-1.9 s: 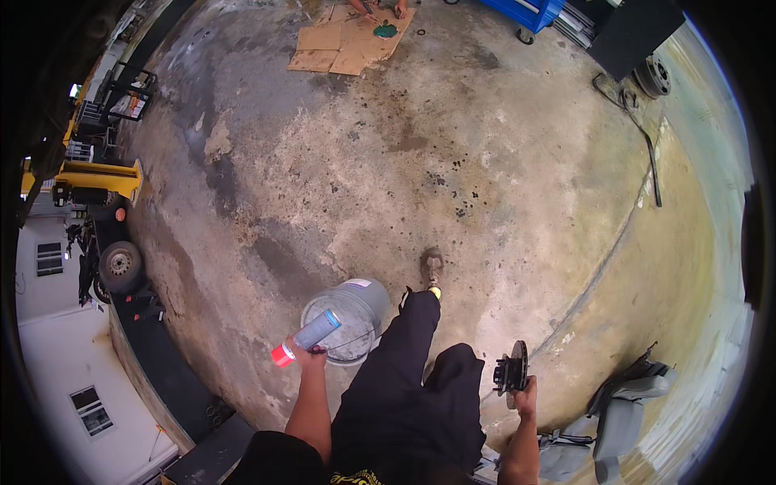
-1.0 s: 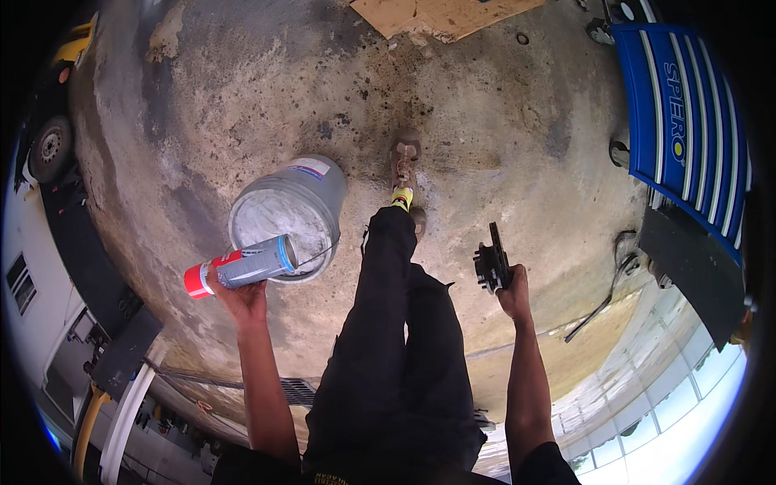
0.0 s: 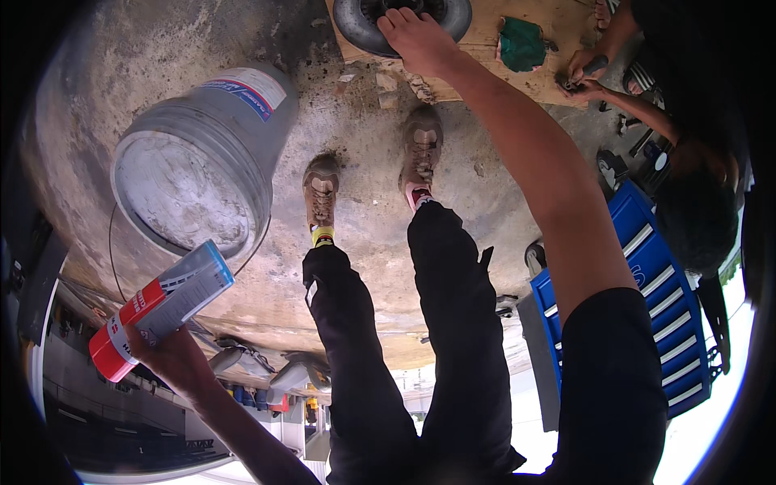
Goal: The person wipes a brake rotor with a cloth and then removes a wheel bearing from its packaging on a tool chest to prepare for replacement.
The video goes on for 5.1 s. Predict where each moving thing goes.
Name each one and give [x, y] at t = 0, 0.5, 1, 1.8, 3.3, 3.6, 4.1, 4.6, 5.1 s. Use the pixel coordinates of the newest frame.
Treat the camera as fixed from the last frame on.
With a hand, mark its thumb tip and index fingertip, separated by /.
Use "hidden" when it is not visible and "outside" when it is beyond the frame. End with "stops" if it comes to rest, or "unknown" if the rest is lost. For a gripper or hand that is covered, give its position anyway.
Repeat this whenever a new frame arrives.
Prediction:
red-capped brake cleaner spray can: [161, 310] [223, 307] [351, 187] [365, 145] [330, 129] [337, 127] [343, 132] [326, 43] outside
grey grease bucket: [204, 167] [213, 153] [200, 125] stops
brake rotor with hub: [400, 15] [397, 34] stops
green cloth: [521, 44] [521, 44] [521, 44] [521, 44] [519, 40] [502, 44] [497, 15] outside hidden
left hand: [125, 328]/[127, 305] [207, 325]/[161, 315] [391, 167]/[298, 153] [393, 132]/[352, 122] [357, 109]/[318, 117] [368, 109]/[326, 114] [378, 113]/[334, 117] [372, 14]/[307, 28] outside
right hand: [407, 45]/[390, 26] [407, 92]/[396, 70] [433, 70]/[420, 53] outside [497, 48]/[513, 41] [492, 50]/[498, 41] [509, 20]/[506, 17] outside unknown

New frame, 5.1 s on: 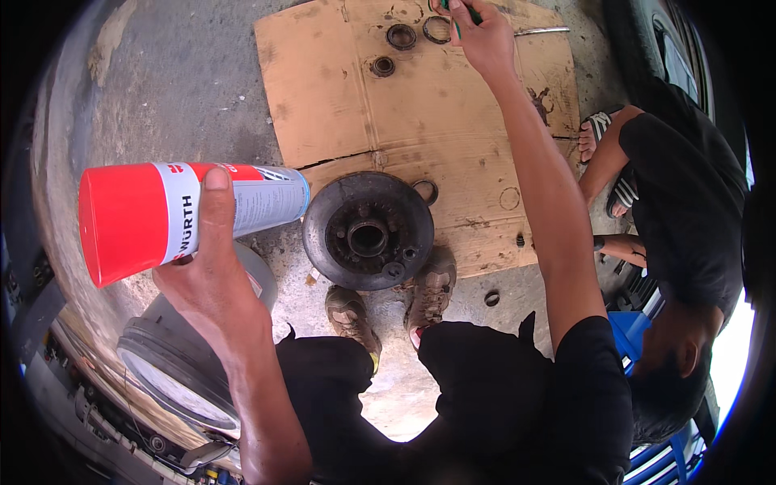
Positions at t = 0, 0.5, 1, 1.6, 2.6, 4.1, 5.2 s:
red-capped brake cleaner spray can: [194, 212] [225, 101] [230, 99] [211, 113] [221, 106] [208, 118] hidden
green cloth: [456, 10] [386, 30] [399, 47] [412, 49] [424, 72] [472, 139] [442, 149]
large tapered roller bearing: [401, 36] [401, 36] [401, 36] [401, 36] [401, 41] [436, 124] [436, 124]
left hand: [218, 166]/[190, 171] [265, 82]/[241, 77] [265, 79]/[244, 76] [241, 92]/[220, 86] [251, 83]/[229, 81] [149, 122]/[148, 119] unknown
right hand: [448, 16]/[451, 5] [394, 34]/[392, 31] [399, 40]/[402, 34] [408, 20]/[408, 15] [412, 58]/[411, 50] [467, 113]/[474, 108] [441, 129]/[447, 125]

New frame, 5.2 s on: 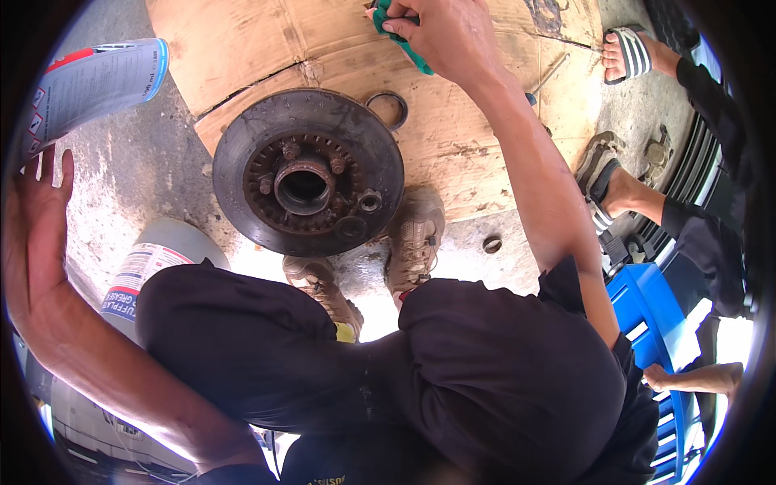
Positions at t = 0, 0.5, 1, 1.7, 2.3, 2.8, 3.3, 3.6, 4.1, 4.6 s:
red-capped brake cleaner spray can: hidden [81, 99] [79, 93] hidden hidden hidden [61, 111] [76, 115] stops
green cloth: [401, 35] [464, 26] [479, 8] outside outside outside outside [306, 2] outside outside
right hand: [404, 17]/[413, 11] outside outside outside outside outside outside outside outside outside

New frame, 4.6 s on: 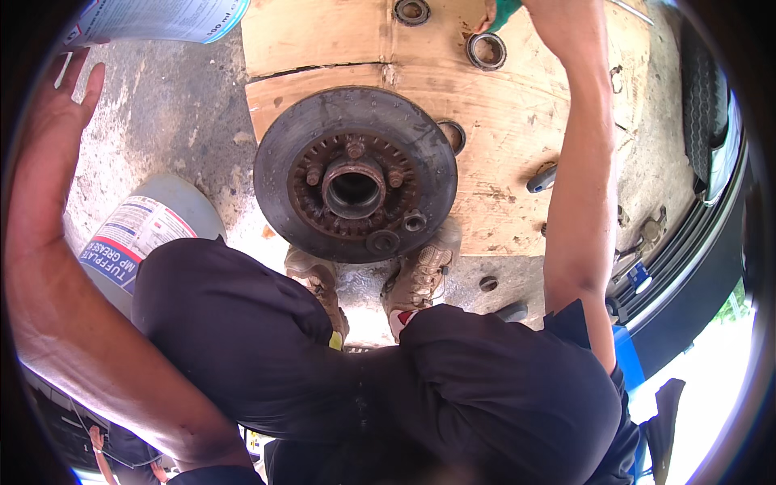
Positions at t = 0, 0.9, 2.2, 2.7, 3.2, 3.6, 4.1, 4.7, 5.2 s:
red-capped brake cleaner spray can: [145, 18] [120, 5] [114, 5] [116, 4] [129, 3] [121, 10] outside [119, 15] [120, 20]
green cloth: [501, 15] [543, 6] outside outside outside outside outside [543, 7] [552, 26]
large thin metal ring: outside outside outside outside outside outside outside outside [497, 11]
right hand: outside outside outside outside outside outside outside outside [566, 6]/[566, 1]

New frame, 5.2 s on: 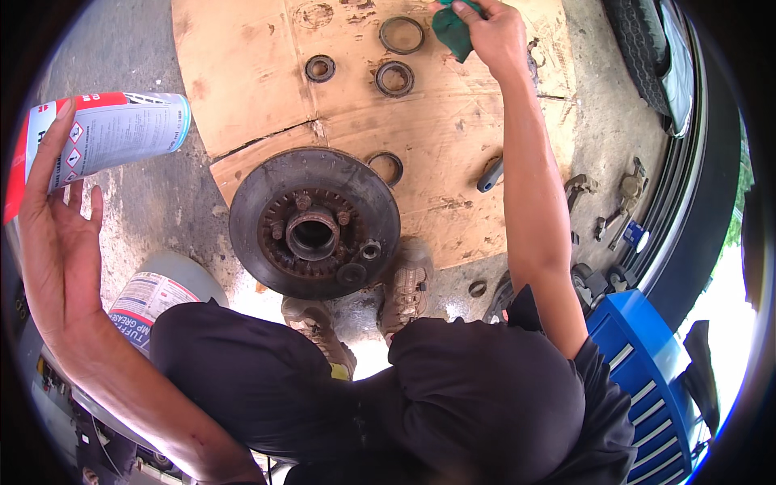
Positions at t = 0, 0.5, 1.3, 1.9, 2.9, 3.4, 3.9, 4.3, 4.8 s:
red-capped brake cleaner spray can: [95, 138] [99, 132] [102, 124] [97, 133] [102, 125] [99, 134] [90, 141] [88, 139] [93, 131]
green cloth: [455, 29] [423, 49] [406, 44] [445, 42] [464, 52] [463, 80] [462, 128] [462, 137] [426, 54]
large thin metal ring: [401, 35] [398, 37] [411, 42] [425, 48] stops
left hand: [55, 147]/[57, 135] [60, 133]/[62, 122] [66, 123]/[73, 107] [63, 135]/[64, 123] [60, 133]/[63, 121] [63, 130]/[66, 123] [55, 142]/[63, 122] [58, 142]/[61, 127] [66, 132]/[69, 117]
right hand: [461, 4]/outside [420, 33]/[424, 18] [406, 15]/[414, 9] [448, 11]/[456, 2] [475, 25]/[468, 9] [472, 75]/[463, 63] [476, 115]/[462, 102] [470, 122]/[460, 108] [435, 76]/[430, 70]

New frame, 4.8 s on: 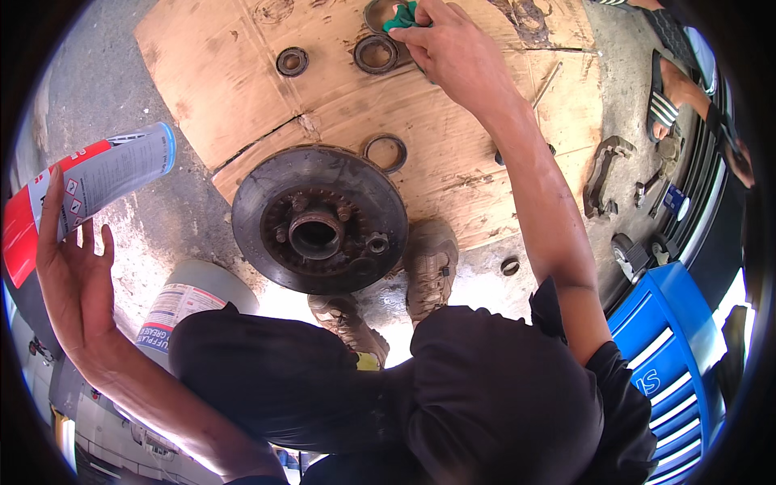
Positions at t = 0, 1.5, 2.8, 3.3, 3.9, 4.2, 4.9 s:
green cloth: [404, 19] [434, 50] [428, 28] [418, 84] [450, 155] [440, 143] [458, 174]
large thin metal ring: [384, 16] [384, 16] [413, 16] [444, 105] [435, 113] stops
left hand: [59, 200]/[61, 182] [42, 225]/[43, 209] [53, 213]/[51, 202] [54, 207]/[56, 197] [58, 195]/[61, 188] [59, 192]/[63, 189] [55, 203]/[59, 198]
right hand: [419, 43]/[413, 36] [445, 37]/[438, 26] [439, 2]/outside [452, 80]/[416, 72] [461, 158]/[478, 138] [441, 142]/[474, 125] [453, 157]/[479, 143]

